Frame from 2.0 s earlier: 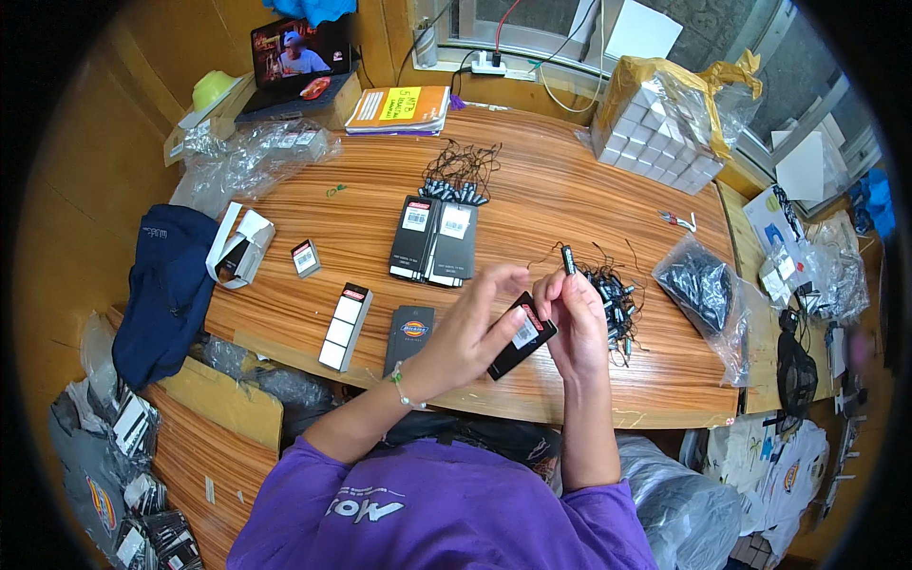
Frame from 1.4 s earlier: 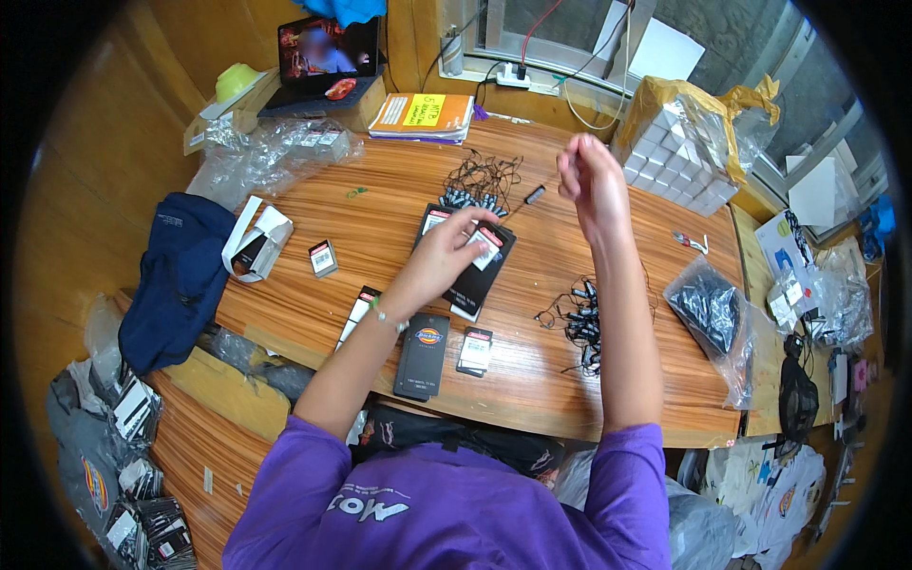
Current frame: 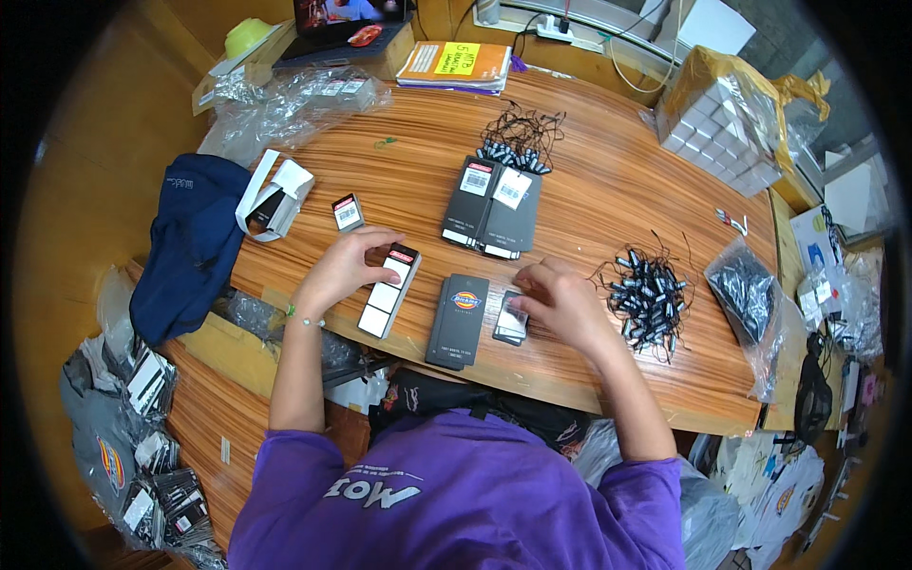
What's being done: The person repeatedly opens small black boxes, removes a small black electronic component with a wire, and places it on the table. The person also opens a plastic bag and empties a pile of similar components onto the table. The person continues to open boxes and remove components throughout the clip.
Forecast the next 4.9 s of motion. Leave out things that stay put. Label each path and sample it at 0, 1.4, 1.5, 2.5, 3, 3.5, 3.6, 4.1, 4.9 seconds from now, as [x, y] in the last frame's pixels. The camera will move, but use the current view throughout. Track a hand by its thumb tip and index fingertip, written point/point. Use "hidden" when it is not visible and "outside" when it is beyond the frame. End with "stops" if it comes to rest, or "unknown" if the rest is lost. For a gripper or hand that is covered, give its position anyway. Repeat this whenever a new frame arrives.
black hang tag with barcode label: [459, 321] [518, 336] [519, 338] [580, 362] [570, 332] [575, 280] [578, 281] [585, 277] [583, 275]
black string with plastic seal: hidden hidden hidden [673, 319] [687, 318] [595, 290] [593, 293] [570, 333] [556, 313]
left hand: [395, 283]/[403, 239] [507, 319]/[515, 297] [510, 320]/[518, 298] [592, 349]/[599, 341] [573, 315]/[582, 304] [567, 274]/[568, 247] [570, 277]/[570, 253] [571, 278]/[576, 256] [572, 284]/[579, 267]
right hand: [519, 301]/[526, 281] [629, 266]/[634, 261] [627, 266]/[633, 260] [694, 321]/[695, 298] [712, 310]/[698, 307] [593, 297]/[597, 303] [589, 298]/[592, 301] [591, 293]/[595, 296] [589, 286]/[590, 291]

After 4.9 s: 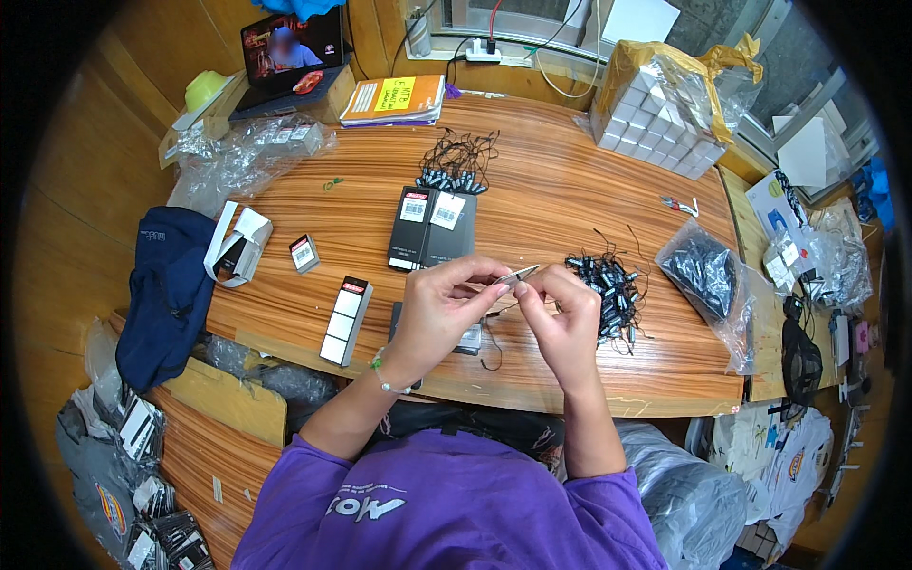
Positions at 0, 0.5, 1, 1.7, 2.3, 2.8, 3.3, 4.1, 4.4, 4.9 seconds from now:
black hang tag with barcode label: [510, 279] [507, 283] [506, 287] [496, 302] [492, 290] [501, 277] [504, 281] [499, 274] [498, 275] [489, 275]
black string with plastic seal: [493, 319] [500, 317] [501, 322] [493, 342] [485, 334] [491, 320] [503, 321] [499, 316] [496, 339] [506, 348]
left hand: [503, 290]/[507, 273] [496, 289]/[503, 279] [500, 295]/[506, 280] [497, 285]/[498, 256] [490, 282]/[493, 260] [496, 285]/[500, 269] [498, 289]/[505, 275] [494, 283]/[498, 268] [487, 284]/[492, 271] [481, 286]/[485, 270]
right hand: [521, 288]/[523, 293] [518, 289]/[524, 292] [516, 295]/[520, 301] [523, 295]/[529, 292] [508, 289]/[516, 298] [510, 285]/[515, 299] [512, 289]/[515, 305] [509, 278]/[505, 294] [506, 283]/[506, 292] [494, 285]/[492, 298]

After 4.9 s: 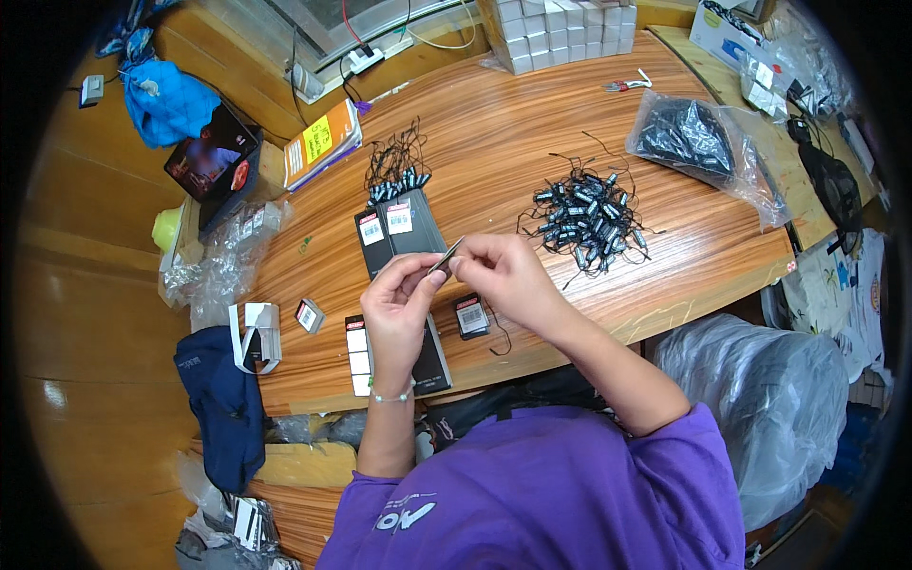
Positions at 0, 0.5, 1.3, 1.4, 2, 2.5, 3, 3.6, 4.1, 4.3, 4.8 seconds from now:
black hang tag with barcode label: [445, 259] [445, 259] [473, 277] [475, 278] [484, 276] [512, 300] [562, 252] [549, 258] [518, 287] [505, 298] [505, 289]
black string with plastic seal: [496, 319] [492, 324] [478, 325] [477, 327] [474, 328] [522, 249] [527, 238] [532, 227] [500, 247] [488, 255] [494, 249]
long white sticker tag with red top: [358, 355] [358, 355] [358, 355] [358, 355] [358, 355] [358, 355] [358, 355] [358, 355] [444, 296] [459, 282] [470, 260]
left hand: [442, 273]/[438, 257] [439, 274]/[435, 258] [466, 273]/[463, 254] [468, 272]/[465, 253] [477, 282]/[478, 268] [455, 297]/[442, 255] [343, 363]/[338, 325] [347, 346]/[338, 317] [420, 277]/[409, 260] [458, 258]/[449, 239] [479, 271]/[475, 249]
right hand: [453, 266]/[460, 279] [454, 271]/[469, 265] [482, 269]/[489, 241] [486, 267]/[491, 241] [495, 251]/[495, 259] [544, 180]/[533, 178] [546, 208]/[546, 190] [541, 215]/[538, 207] [490, 260]/[491, 243] [493, 256]/[492, 244] [499, 256]/[502, 250]

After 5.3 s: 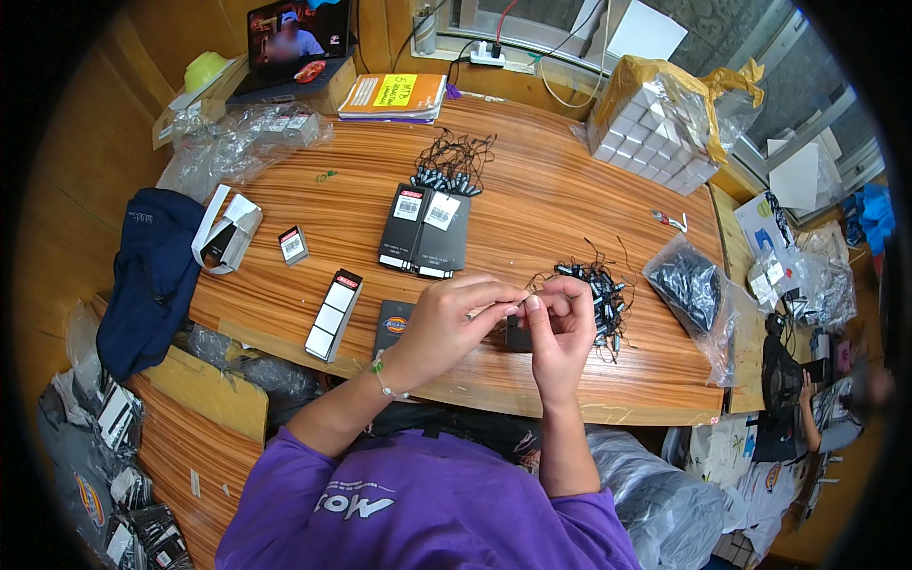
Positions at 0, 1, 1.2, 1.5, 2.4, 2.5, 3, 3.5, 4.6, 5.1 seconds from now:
black hang tag with barcode label: [519, 333] [524, 333] [543, 330] [510, 296] [513, 335] [496, 332] [485, 341] [488, 321] [414, 238] [406, 230]
black string with plastic seal: [526, 299] [537, 299] [546, 298] [507, 294] [521, 313] [516, 315] [495, 319] [498, 302] [434, 180] [433, 179]
long white sticker tag with red top: [514, 302] [530, 329] [548, 329] [527, 296] [510, 336] hidden hidden hidden [385, 281] hidden
left hand: [508, 309]/[519, 293] [535, 319]/[527, 296] [540, 346]/[541, 329] [512, 309]/[517, 290] [506, 312]/[510, 307] [499, 310]/[501, 309] [485, 307]/[492, 304] [491, 299]/[494, 286] [421, 220]/[425, 192] [406, 211]/[406, 186]
right hand: [530, 300]/[543, 288] [615, 271]/[607, 268] [623, 274]/[617, 270] [601, 288]/[595, 276] [523, 326]/[529, 316] [522, 324]/[526, 314] [506, 328]/[511, 317] [500, 313]/[490, 310] [551, 97]/[538, 101] [484, 89]/[472, 94]

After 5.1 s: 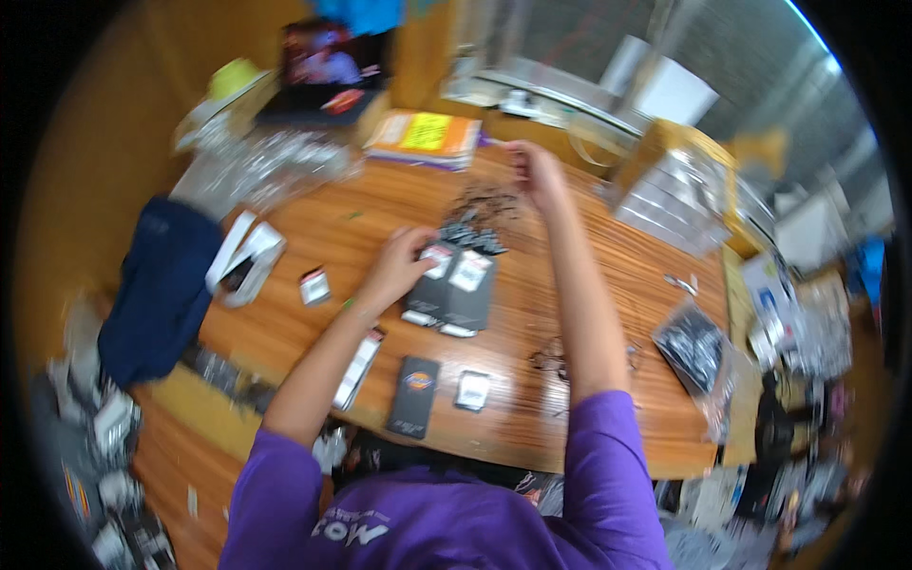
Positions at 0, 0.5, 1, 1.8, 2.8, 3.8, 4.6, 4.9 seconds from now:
black hang tag with barcode label: [413, 396] [413, 396] [413, 396] [413, 396] [413, 396] [413, 396] [455, 410] [459, 419]
left hand: [431, 263]/[433, 238] [357, 293]/[348, 242] [284, 321]/[256, 299] [262, 335]/[240, 319] [243, 329]/[218, 316] [420, 400]/[416, 352] [449, 394]/[458, 376] [453, 397]/[464, 382]
right hand: [516, 144]/[504, 149] [495, 175]/[490, 179] [383, 217]/[370, 167] [553, 354]/[560, 344] [361, 529]/[293, 520] [475, 398]/[485, 370] [457, 405]/[477, 370] [472, 408]/[482, 375]

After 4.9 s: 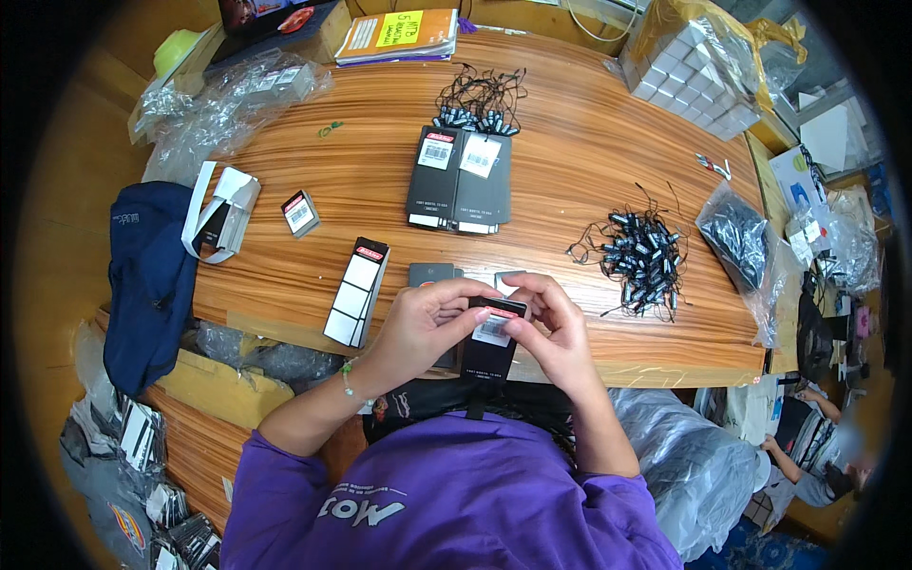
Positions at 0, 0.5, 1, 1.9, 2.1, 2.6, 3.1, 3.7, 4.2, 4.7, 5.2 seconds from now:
black hang tag with barcode label: [492, 338] [453, 309] [450, 315] [488, 257] [500, 321] [518, 307] [506, 140] [587, 114] [578, 131] [595, 113] [589, 128]
black string with plastic seal: hidden hidden [647, 302] [620, 204] [613, 265] [607, 247] [616, 215] [623, 187] [610, 202] [602, 194] [592, 165]
left hand: [480, 311]/[490, 290] [433, 271]/[432, 252] [433, 277]/[435, 256] [484, 231]/[485, 226] [498, 288]/[476, 283] [512, 277]/[491, 261] [472, 120]/[473, 93] [581, 104]/[582, 69] [579, 120]/[580, 89] [590, 130]/[595, 98] [589, 127]/[600, 101]
right hand: [506, 321]/[512, 278] [675, 311]/[674, 300] [659, 306]/[661, 300] [653, 166]/[626, 141] [632, 177]/[608, 128] [654, 97]/[634, 79] [622, 103]/[612, 112] [610, 134]/[615, 138] [605, 128]/[604, 134] [595, 118]/[589, 128] [599, 124]/[603, 110]

